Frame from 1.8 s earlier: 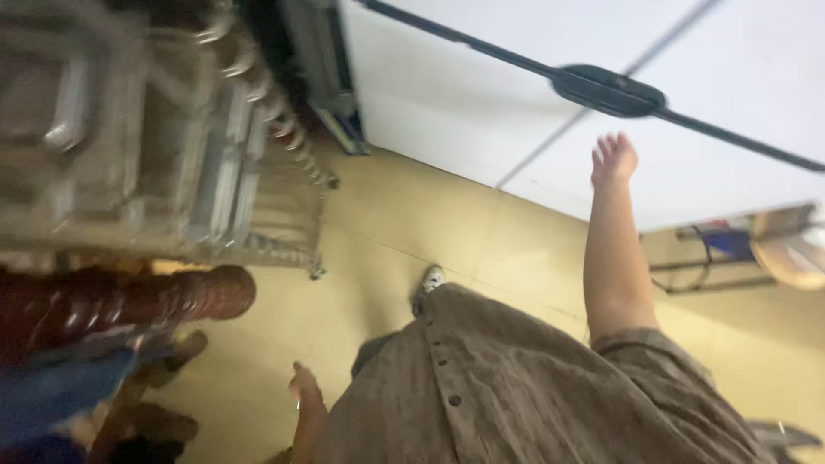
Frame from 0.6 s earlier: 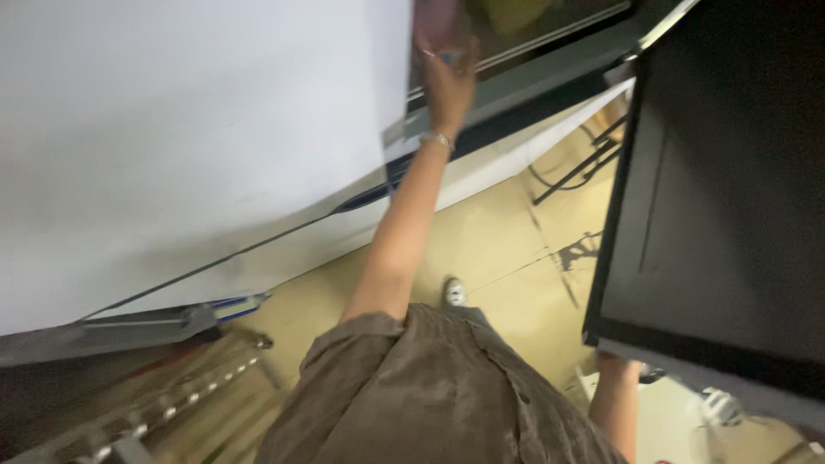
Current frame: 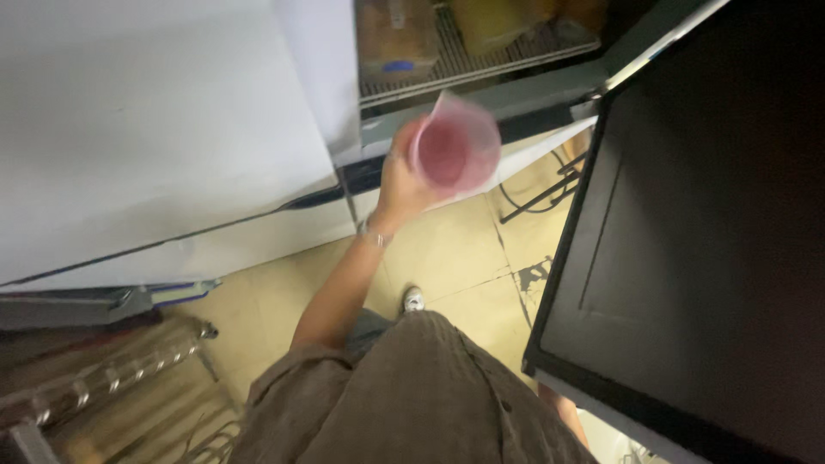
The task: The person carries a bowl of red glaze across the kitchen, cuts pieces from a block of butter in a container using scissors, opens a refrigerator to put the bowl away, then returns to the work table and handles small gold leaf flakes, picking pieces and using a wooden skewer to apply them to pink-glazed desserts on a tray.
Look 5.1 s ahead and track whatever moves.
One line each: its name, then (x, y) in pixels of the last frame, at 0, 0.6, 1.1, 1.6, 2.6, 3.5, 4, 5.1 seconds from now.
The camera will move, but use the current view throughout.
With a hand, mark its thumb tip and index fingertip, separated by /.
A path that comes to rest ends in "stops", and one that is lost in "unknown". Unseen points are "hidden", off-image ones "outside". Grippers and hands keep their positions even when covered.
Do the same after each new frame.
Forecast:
white refrigerator door: (696, 245) (526, 151) (509, 117) (631, 234) (668, 163) (376, 66) stops
pink plastic jug of red glaze: (454, 148) (305, 316) (302, 334) (429, 157) outside hidden hidden hidden
left hand: (462, 188)/(423, 121) (313, 300)/(291, 270) (315, 315)/(281, 272) (447, 199)/(411, 138) (389, 168)/(386, 119) (450, 201)/(427, 175) (619, 225)/(615, 220) (821, 30)/(820, 23)
right hand: (575, 371)/(557, 353) (440, 211)/(420, 216) (426, 189)/(408, 190) (489, 290)/(483, 281) (443, 251)/(431, 249) (554, 326)/(553, 322) (646, 269)/(645, 266) outside

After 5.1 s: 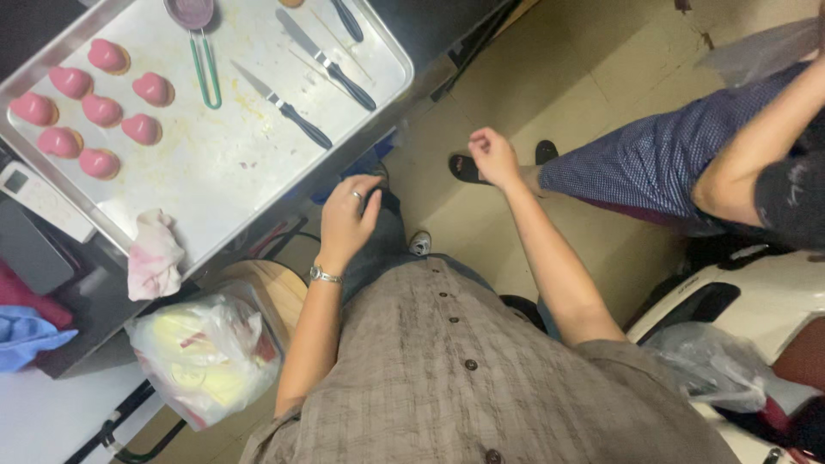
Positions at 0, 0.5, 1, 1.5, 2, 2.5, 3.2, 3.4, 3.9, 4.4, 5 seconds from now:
left hand: (378, 192)/(377, 179) outside outside outside outside outside outside outside outside outside outside
right hand: (464, 136)/(466, 129) outside outside outside outside outside outside outside outside outside outside

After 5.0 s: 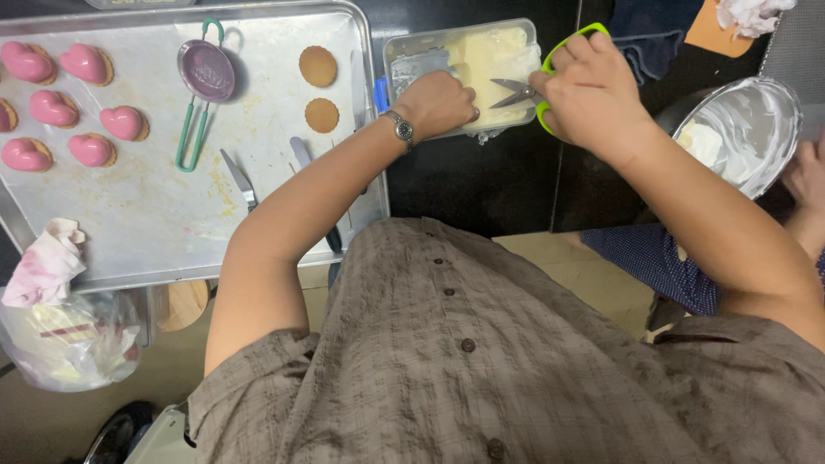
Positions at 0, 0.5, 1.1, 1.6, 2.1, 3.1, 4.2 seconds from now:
clear plastic butter container: (462, 80) (462, 80) (455, 99) (460, 101) (458, 102) (456, 115) (458, 111)
left hand: (455, 109)/(454, 116) (446, 113)/(441, 119) (455, 134)/(465, 131) (444, 133)/(442, 139) (465, 135)/(469, 133) (462, 148)/(459, 149) (429, 145)/(439, 134)
right hand: (548, 111)/(545, 83) (532, 129)/(541, 95) (529, 125)/(534, 89) (533, 120)/(536, 83) (530, 122)/(532, 85) (526, 125)/(528, 87) (524, 116)/(527, 82)

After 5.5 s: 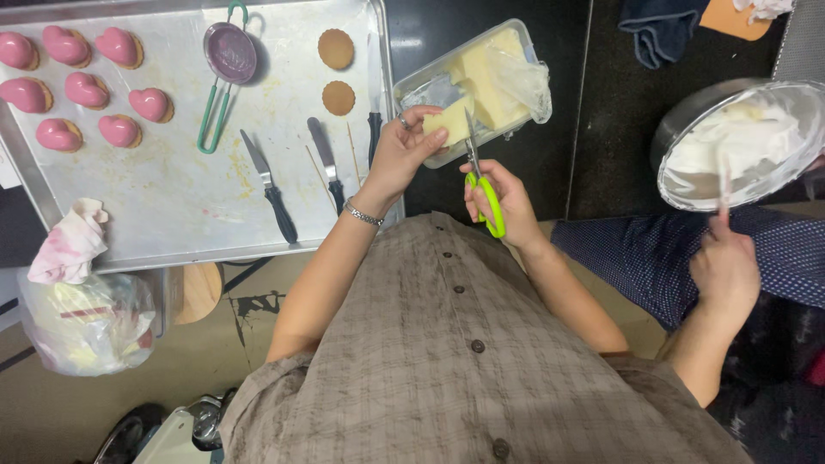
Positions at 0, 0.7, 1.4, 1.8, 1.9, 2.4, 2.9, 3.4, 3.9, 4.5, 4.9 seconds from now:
green-handled scissors: (478, 174) (474, 169) (466, 175) (467, 168) (470, 166) (465, 172) (465, 172) (477, 161) (463, 168) stops
slab of butter: (447, 122) (440, 132) (441, 128) (439, 129) (434, 119) (440, 122) (442, 121) (430, 113) (429, 114) (427, 116) (432, 121)
left hand: (443, 135)/(444, 116) (435, 132)/(439, 118) (441, 134)/(441, 119) (441, 133)/(442, 119) (435, 127)/(436, 108) (445, 125)/(444, 116) (447, 125)/(445, 122) (431, 120)/(430, 112) (436, 119)/(426, 103) (427, 115)/(423, 110) (439, 122)/(431, 113)
right hand: (471, 189)/(463, 171) (475, 181)/(464, 170) (458, 185)/(453, 173) (465, 178)/(456, 170) (467, 177)/(458, 168) (455, 182)/(453, 163) (455, 180)/(453, 167) (469, 172)/(462, 165) (453, 179)/(451, 159) (451, 178)/(447, 167) (447, 177)/(444, 164)

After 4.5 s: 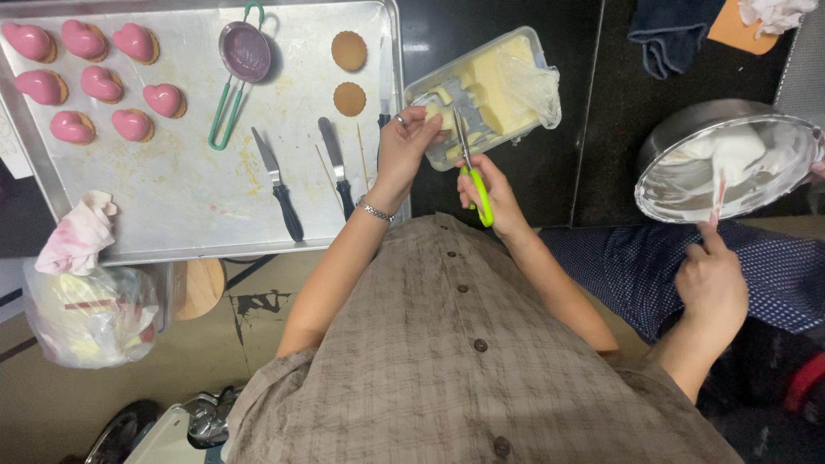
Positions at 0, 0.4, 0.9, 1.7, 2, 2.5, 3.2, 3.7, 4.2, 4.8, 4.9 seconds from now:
green-handled scissors: (470, 169) (468, 170) (462, 167) (464, 173) (472, 170) (464, 172) (481, 163) (500, 155) (482, 161) stops
left hand: (440, 116)/(435, 111) (451, 123)/(443, 115) (441, 120)/(437, 112) (435, 136)/(426, 111) (439, 132)/(439, 123) (440, 133)/(435, 119) (448, 104)/(452, 104) (475, 93)/(478, 78) (461, 125)/(457, 116) stops
right hand: (461, 179)/(457, 168) (457, 178)/(455, 166) (451, 178)/(451, 162) (454, 186)/(457, 171) (460, 183)/(462, 167) (455, 185)/(457, 172) (481, 168)/(471, 172) (493, 163)/(486, 160) (473, 176)/(471, 157) stops

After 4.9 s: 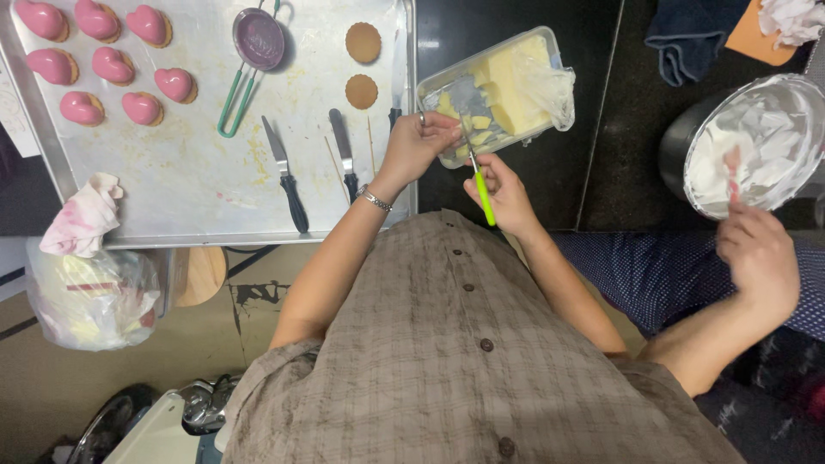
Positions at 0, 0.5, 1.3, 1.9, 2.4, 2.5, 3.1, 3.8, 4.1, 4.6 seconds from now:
green-handled scissors: (477, 170) (495, 162) (497, 165) (489, 171) (481, 169) (482, 168) (481, 171) (490, 189) stops
left hand: (457, 130)/(455, 127) (456, 133)/(457, 131) (464, 128)/(461, 126) (467, 133)/(463, 124) (458, 137)/(455, 125) (458, 138)/(455, 125) (442, 132)/(446, 114) (475, 118)/(480, 117) (491, 121)/(486, 125) (468, 112)/(464, 91)
right hand: (465, 184)/(469, 165) (486, 169)/(483, 164) (488, 173)/(487, 166) (483, 179)/(475, 167) (472, 179)/(467, 170) (474, 179)/(469, 172) (473, 181)/(472, 173) (482, 198)/(477, 190) (475, 205)/(491, 188) (477, 196)/(486, 181)

